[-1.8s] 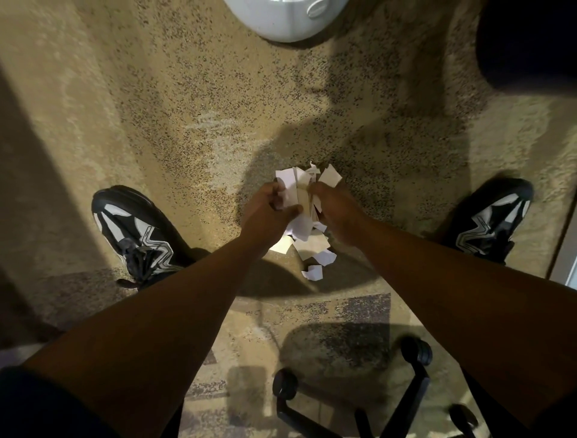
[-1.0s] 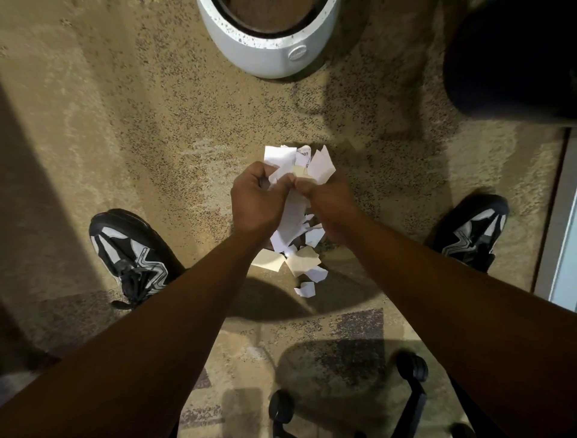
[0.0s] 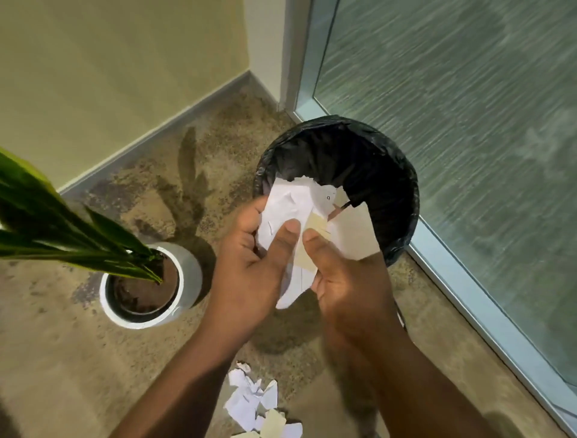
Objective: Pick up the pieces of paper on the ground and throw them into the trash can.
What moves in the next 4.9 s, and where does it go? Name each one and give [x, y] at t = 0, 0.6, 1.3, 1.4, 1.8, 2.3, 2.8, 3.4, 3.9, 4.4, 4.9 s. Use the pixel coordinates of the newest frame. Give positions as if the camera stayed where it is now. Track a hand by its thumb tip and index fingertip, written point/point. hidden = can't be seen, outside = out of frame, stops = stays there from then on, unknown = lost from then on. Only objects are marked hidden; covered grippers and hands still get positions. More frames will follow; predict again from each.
bunch of white and beige paper scraps: [311, 228] [344, 207] [329, 204] [329, 205] [326, 207] [367, 215] [322, 192] hidden hidden hidden hidden
beige paper strip with white scraps: [274, 424] [274, 424] [274, 424] [274, 424] [274, 424] [274, 424] [274, 424] [274, 424] [274, 424] [269, 431] [236, 372]
rectangular beige paper piece: [244, 435] [244, 435] [244, 435] [244, 435] [244, 435] [244, 435] [244, 435] [244, 435] [244, 435] outside [240, 414]
left hand: [293, 222]/[289, 200] [316, 188]/[319, 177] [312, 198]/[314, 192] [314, 198]/[315, 194] [318, 202]/[313, 192] [324, 203]/[325, 193] [327, 219]/[331, 205] [264, 234]/[271, 224] [216, 366]/[217, 362] outside [233, 431]/[236, 415]
right hand: [308, 236]/[313, 213] [356, 215]/[362, 191] [355, 216]/[365, 202] [356, 216]/[363, 204] [349, 223]/[359, 206] [350, 213]/[365, 198] [336, 229]/[348, 199] [301, 259]/[297, 230] [254, 367]/[254, 360] [259, 426]/[265, 430] [252, 386]/[254, 376]

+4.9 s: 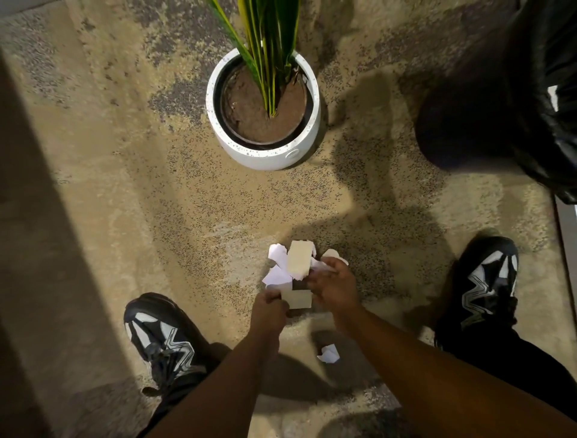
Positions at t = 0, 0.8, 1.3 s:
beige paper strip with white scraps: [302, 259] [298, 255] [293, 246]
left hand: [287, 312]/[288, 298] [276, 288]/[276, 273] [295, 261]/[277, 239]
right hand: [318, 279]/[321, 271] [312, 305]/[313, 299] [310, 254]/[322, 242]

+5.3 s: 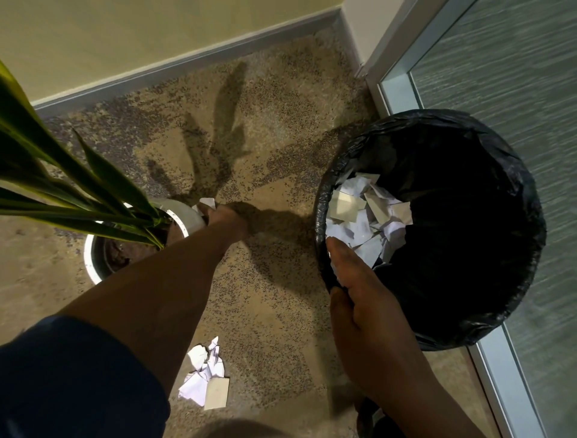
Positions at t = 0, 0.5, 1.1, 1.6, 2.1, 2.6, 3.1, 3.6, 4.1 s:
small white paper scrap: [207, 203] [206, 205] [215, 199] [302, 232] [393, 260] hidden hidden hidden hidden
left hand: [240, 234]/[225, 223] [238, 235]/[226, 230] [247, 224]/[226, 207] [290, 234]/[285, 214] [382, 261]/[372, 231] [265, 299]/[274, 288] [183, 393]/[183, 371] [201, 395]/[188, 372] [183, 381]/[187, 373]
right hand: [334, 285]/[328, 233] [331, 289]/[325, 229] [331, 286]/[329, 228] [337, 271]/[347, 229] [394, 287]/[409, 259] [326, 322]/[331, 299] [213, 375]/[212, 347] [223, 371]/[212, 346] [219, 365]/[222, 360]

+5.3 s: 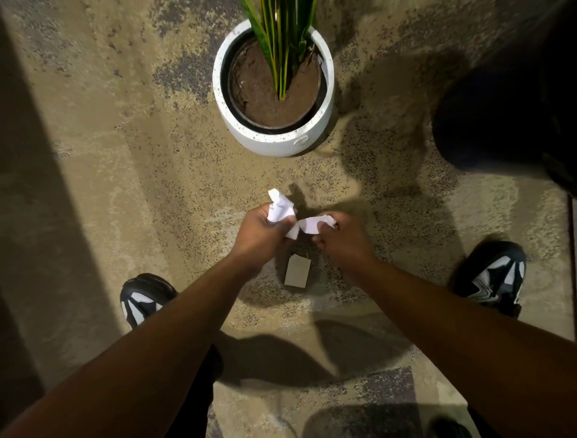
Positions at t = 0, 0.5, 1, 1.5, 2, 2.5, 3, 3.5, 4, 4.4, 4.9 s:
bunch of crumpled white paper scraps: [290, 215] outside outside outside hidden hidden hidden hidden hidden hidden hidden
rectangular beige paper piece: [298, 271] [298, 271] [298, 271] [298, 271] [298, 271] [298, 271] [297, 268] [287, 273] [264, 260] [309, 236] outside
left hand: [293, 217]/[298, 213] outside outside outside outside [283, 252]/[281, 246] [287, 279]/[297, 263] [278, 271]/[276, 274] [256, 259]/[250, 261] [301, 226]/[306, 220] outside
right hand: [322, 221]/[314, 218] outside outside outside outside [338, 258]/[332, 252] [304, 279]/[304, 267] [318, 258]/[312, 251] [321, 255]/[311, 255] [329, 220]/[326, 222] outside

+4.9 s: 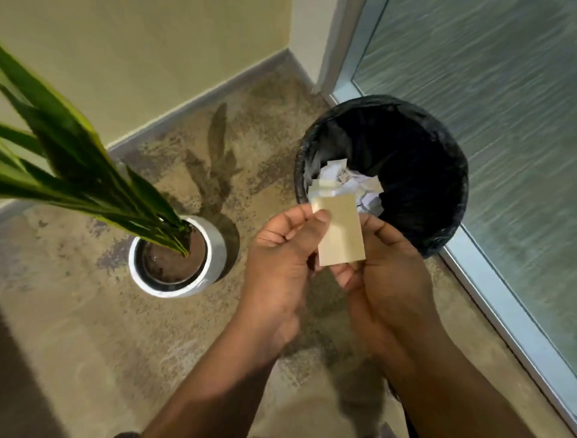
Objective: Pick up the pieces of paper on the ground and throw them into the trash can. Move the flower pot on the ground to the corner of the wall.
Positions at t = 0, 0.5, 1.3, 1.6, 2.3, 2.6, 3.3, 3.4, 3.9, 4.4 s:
rectangular beige paper piece: [338, 228] [394, 188] hidden hidden hidden hidden hidden hidden hidden hidden
white flower pot with snake plant: [177, 256] [177, 256] [177, 256] [177, 256] [176, 257] [177, 253] [117, 230] [46, 192] hidden hidden
left hand: [326, 221]/[328, 214] [386, 205]/[388, 201] [222, 252]/[218, 244] [158, 263]/[127, 261] [155, 277]/[144, 256] [156, 275]/[139, 247] [69, 254]/[37, 200] outside unknown
right hand: [338, 228]/[339, 223] [415, 214]/[413, 200] [309, 245]/[296, 230] [207, 255]/[218, 222] [193, 256]/[200, 217] [193, 238]/[198, 212] [165, 223]/[148, 152] [126, 188]/[107, 91] unknown

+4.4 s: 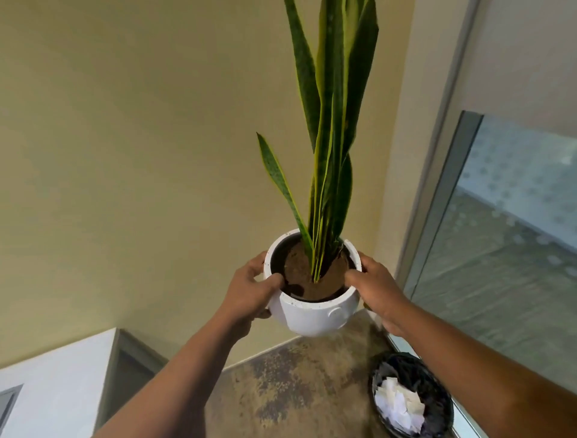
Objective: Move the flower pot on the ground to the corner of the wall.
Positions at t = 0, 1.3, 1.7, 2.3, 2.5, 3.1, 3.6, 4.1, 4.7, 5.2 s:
white flower pot with snake plant: [313, 282] [332, 231] [348, 227] [342, 213] [340, 211] [341, 216] [348, 226] [367, 253] [358, 291] [357, 314]
left hand: [279, 280]/[285, 252] [312, 224]/[318, 211] [327, 223]/[332, 211] [325, 209]/[334, 197] [325, 207]/[333, 196] [325, 208]/[332, 196] [332, 215]/[334, 209] [350, 252]/[353, 241] [344, 291]/[344, 281] [345, 314]/[348, 304]
right hand: [345, 277]/[335, 257] [349, 234]/[358, 213] [363, 225]/[368, 214] [354, 214]/[360, 202] [352, 208]/[362, 200] [366, 212]/[367, 210] [369, 229]/[370, 224] [383, 256]/[390, 251] [367, 296]/[372, 291] [367, 323]/[370, 317]

